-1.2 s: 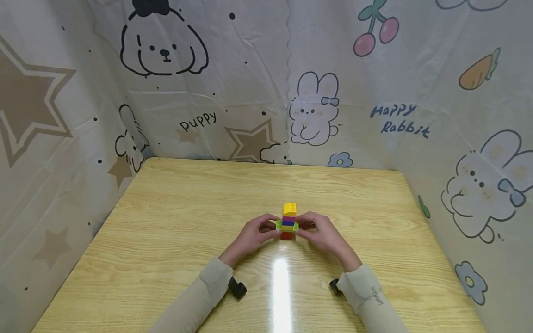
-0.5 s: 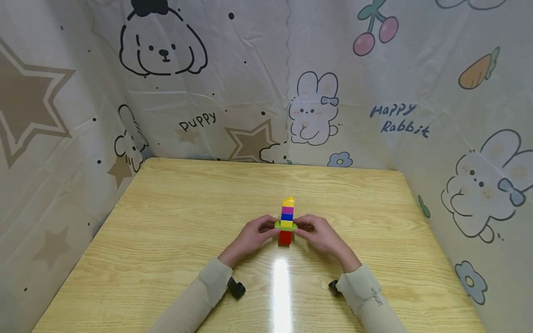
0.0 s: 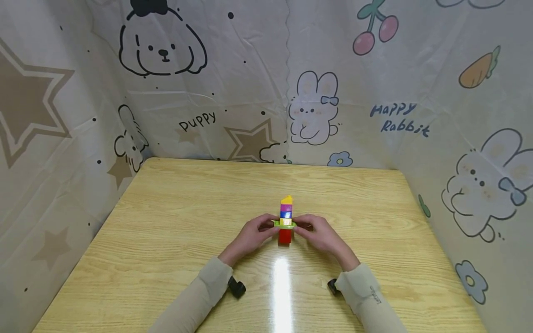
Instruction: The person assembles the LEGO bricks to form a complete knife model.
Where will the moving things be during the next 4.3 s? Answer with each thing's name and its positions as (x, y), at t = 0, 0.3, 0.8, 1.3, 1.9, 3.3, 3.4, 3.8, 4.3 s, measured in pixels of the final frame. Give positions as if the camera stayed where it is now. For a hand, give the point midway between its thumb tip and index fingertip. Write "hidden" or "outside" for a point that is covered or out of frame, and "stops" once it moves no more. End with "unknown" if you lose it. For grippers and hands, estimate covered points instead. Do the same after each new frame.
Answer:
left hand: (280, 223) (279, 221) (278, 223) (277, 225) (277, 225) (277, 224) (277, 224) (263, 218) (210, 185)
right hand: (291, 223) (291, 223) (291, 223) (291, 225) (292, 226) (292, 227) (292, 226) (308, 221) (352, 201)

